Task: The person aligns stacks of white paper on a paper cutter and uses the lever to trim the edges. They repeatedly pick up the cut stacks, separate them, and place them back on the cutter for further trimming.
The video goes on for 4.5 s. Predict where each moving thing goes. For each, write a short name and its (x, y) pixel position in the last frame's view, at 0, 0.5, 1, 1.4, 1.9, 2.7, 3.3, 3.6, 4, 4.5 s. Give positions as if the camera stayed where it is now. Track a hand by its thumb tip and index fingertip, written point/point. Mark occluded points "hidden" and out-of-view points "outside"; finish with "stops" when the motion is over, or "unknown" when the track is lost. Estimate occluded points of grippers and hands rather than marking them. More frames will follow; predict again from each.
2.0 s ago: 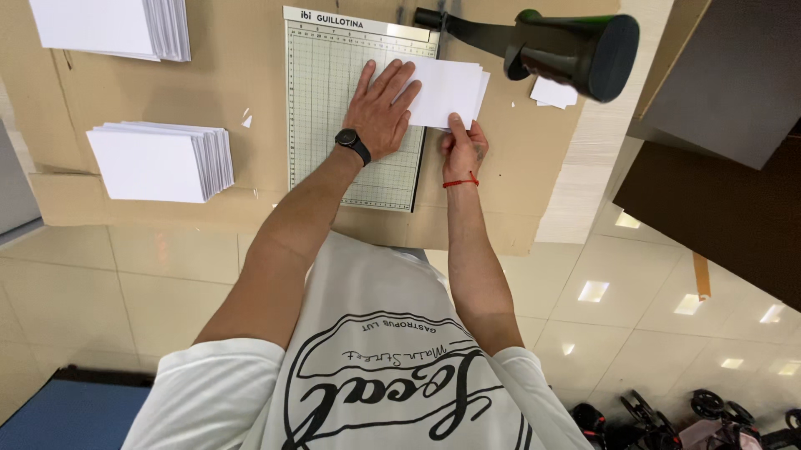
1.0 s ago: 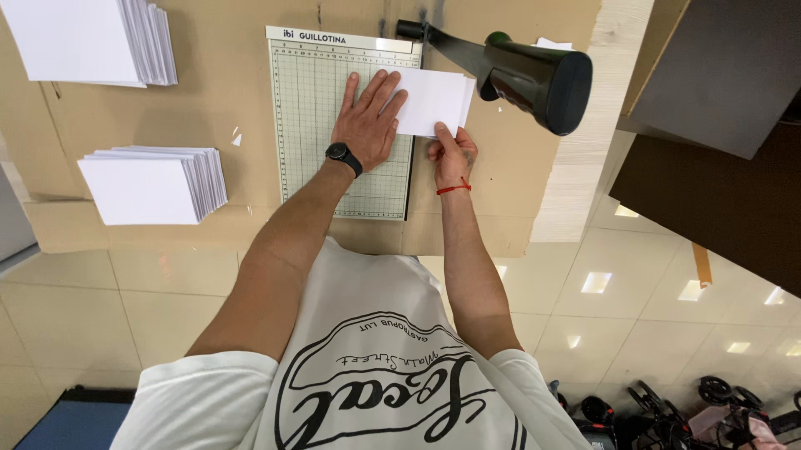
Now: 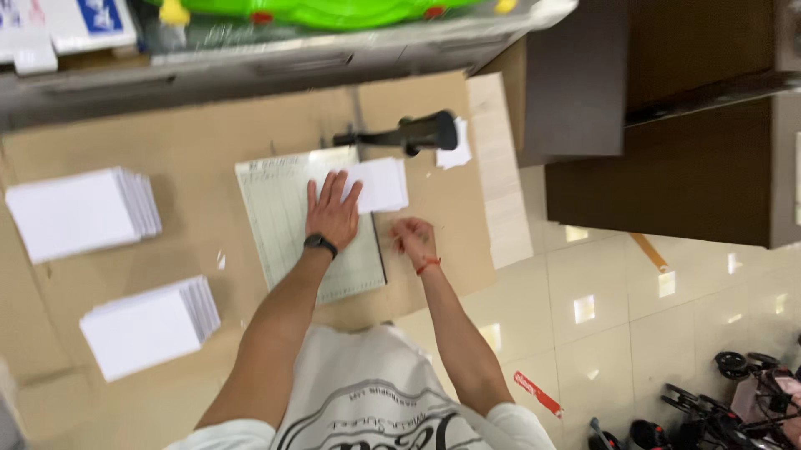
black paper cutter lever: (403, 135) (400, 187) (394, 224) (386, 231) (408, 202) (389, 143) stops
small stack of white paper: (369, 186) (374, 190) (375, 182) (374, 181) (379, 180) (381, 178) (391, 206) (424, 277) (408, 295) (334, 262)
left hand: (358, 203)/(363, 183) (365, 205)/(366, 182) (372, 197)/(369, 175) (366, 198)/(364, 175) (368, 195)/(367, 172) (373, 201)/(372, 179) (381, 215)/(388, 181) (415, 281)/(419, 252) (392, 290)/(394, 269) (311, 265)/(323, 255)
right hand: (393, 218)/(393, 224) (411, 192)/(423, 198) (409, 294)/(414, 311) (392, 305)/(395, 311) (444, 221)/(405, 251) (377, 200)/(377, 198) (434, 271)/(432, 275) (424, 307)/(424, 305) (416, 305)/(418, 304) (345, 263)/(341, 251)

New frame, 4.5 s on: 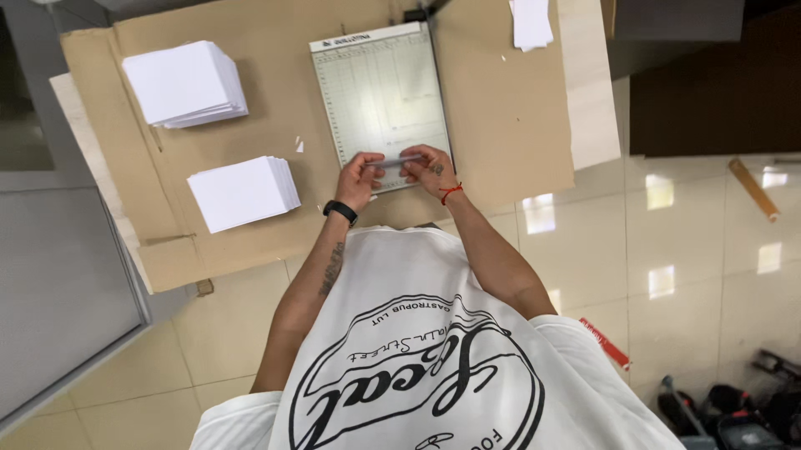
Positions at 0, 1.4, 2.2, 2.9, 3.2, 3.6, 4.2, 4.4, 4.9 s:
small stack of white paper: (393, 161) (540, 28) (514, 33) (505, 202) (511, 202) (428, 169) (378, 158) stops
left hand: (371, 164)/(383, 153) (428, 145)/(426, 140) (501, 41)/(510, 3) (484, 207)/(495, 186) (485, 208)/(497, 184) (407, 169)/(401, 137) (368, 166)/(373, 150) (370, 163)/(378, 150) (369, 167)/(380, 152)
right hand: (404, 163)/(401, 150) (535, 49)/(534, 58) (525, 193)/(525, 211) (506, 221)/(506, 219) (512, 212)/(514, 213) (438, 174)/(440, 168) (380, 163)/(382, 146) (392, 147)/(380, 146) (388, 158)/(379, 149)

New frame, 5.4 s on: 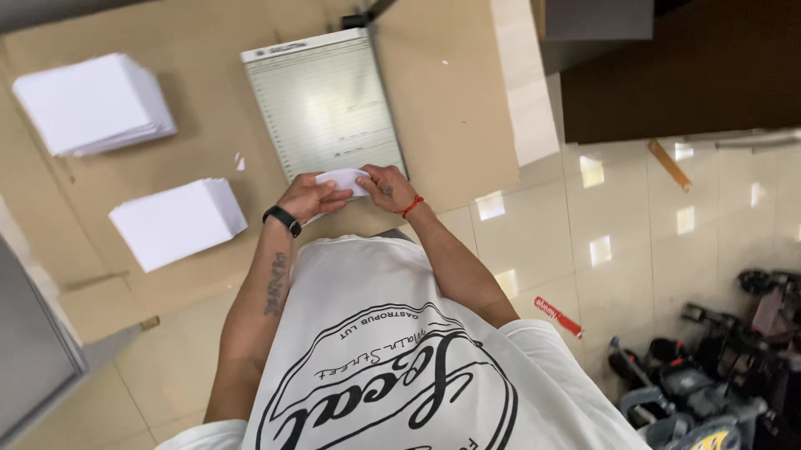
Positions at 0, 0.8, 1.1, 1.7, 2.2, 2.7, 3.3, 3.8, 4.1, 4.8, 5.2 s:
small stack of white paper: (343, 183) (485, 120) (489, 115) (481, 111) stops
left hand: (336, 182)/(342, 174) (399, 163)/(400, 151) (412, 166)/(413, 158) (354, 195)/(353, 185) (211, 267)/(210, 261) (161, 259)/(138, 262) (171, 251)/(138, 250) (154, 250)/(133, 255) (154, 245)/(130, 249) (162, 242)/(138, 243) (101, 261)/(126, 241)
right hand: (359, 177)/(356, 176) (485, 133)/(484, 140) (501, 130)/(495, 142) (336, 156)/(338, 162) (206, 237)/(180, 211) (194, 217)/(173, 202) (192, 228)/(175, 200) (179, 234)/(171, 198) (187, 232)/(170, 194) (184, 233)/(155, 195) (178, 243)/(156, 201)

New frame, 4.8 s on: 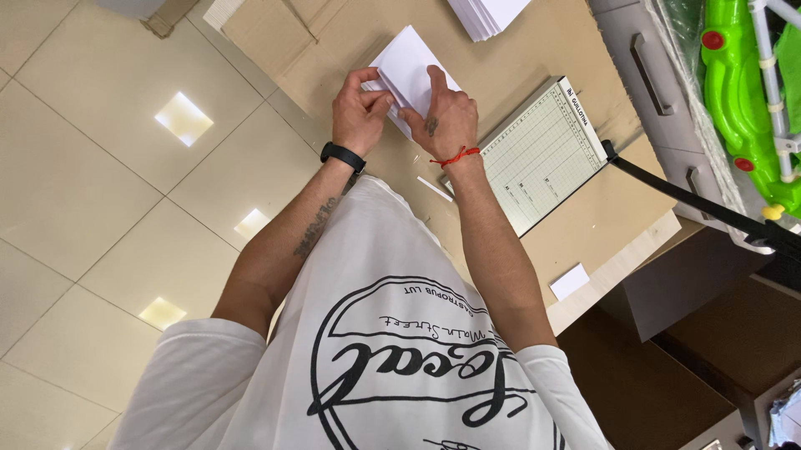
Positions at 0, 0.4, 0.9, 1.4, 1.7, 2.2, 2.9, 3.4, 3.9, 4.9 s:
black paper cutter lever: (713, 209) (713, 209) (713, 209) (713, 209) (713, 209) (713, 209) (713, 209) (713, 209) (713, 209) (709, 235)
small stack of white paper: (412, 71) (414, 74) (431, 87) (501, 189) (509, 201) (506, 206) (570, 188) (574, 186) (573, 188) (581, 195)
left hand: (390, 97)/(379, 74) (369, 61)/(379, 64) (391, 74)/(393, 71) (469, 167)/(471, 164) (480, 173)/(493, 173) (486, 181)/(490, 184) (551, 177)/(571, 169) (553, 188)/(570, 175) (556, 190)/(572, 176) (556, 200)/(574, 184)
right hand: (402, 111)/(431, 73) (397, 113)/(428, 77) (464, 103)/(484, 93) (511, 213)/(518, 211) (516, 220)/(523, 216) (520, 222)/(525, 219) (573, 193)/(570, 189) (576, 193)/(572, 191) (572, 195)/(565, 203) (744, 253)/(746, 255)

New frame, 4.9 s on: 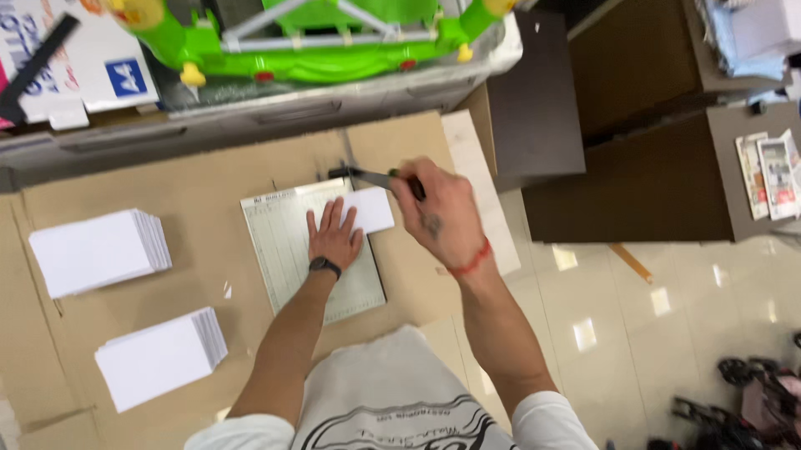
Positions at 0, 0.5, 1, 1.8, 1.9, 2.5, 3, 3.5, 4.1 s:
black paper cutter lever: (390, 181) (380, 253) (375, 246) (384, 140) stops
left hand: (363, 228)/(357, 205) (359, 227)/(356, 205) (359, 225)/(357, 203) (360, 225)/(357, 204) (363, 226)/(360, 206) (367, 249)/(356, 222) (320, 308)/(314, 291) (219, 368)/(211, 360) (168, 373)/(162, 375)
right hand: (396, 185)/(401, 183) (390, 331)/(400, 333) (386, 338)/(390, 340) (374, 224)/(374, 227) (368, 230)/(369, 229) (396, 229)/(399, 233) (281, 279)/(287, 277) (190, 363)/(165, 339) (186, 363)/(163, 338)

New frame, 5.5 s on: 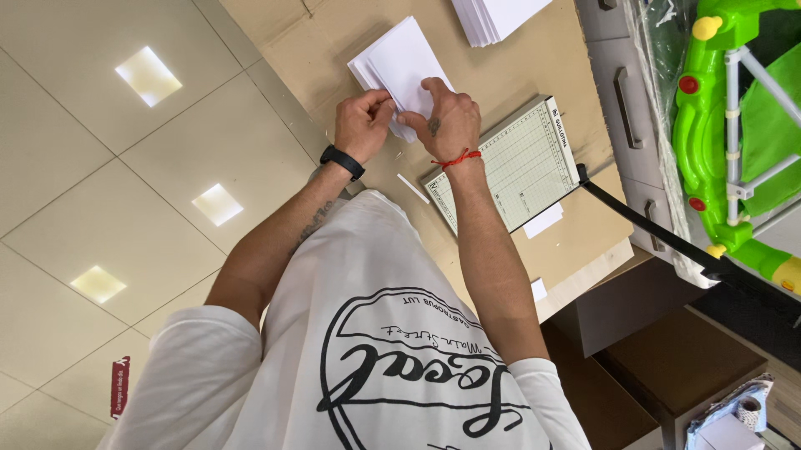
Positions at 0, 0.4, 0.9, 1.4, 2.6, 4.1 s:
small stack of white paper: (408, 67) (408, 67) (410, 67) (416, 81) (481, 210) (538, 207)
left hand: (391, 102)/(396, 105) (392, 101)/(394, 106) (385, 103)/(376, 96) (388, 89)/(384, 107) (473, 193)/(486, 200) (528, 202)/(541, 195)
right hand: (398, 114)/(426, 86) (398, 112)/(425, 85) (402, 111)/(426, 87) (429, 111)/(449, 84) (491, 236)/(496, 228) (543, 218)/(537, 219)

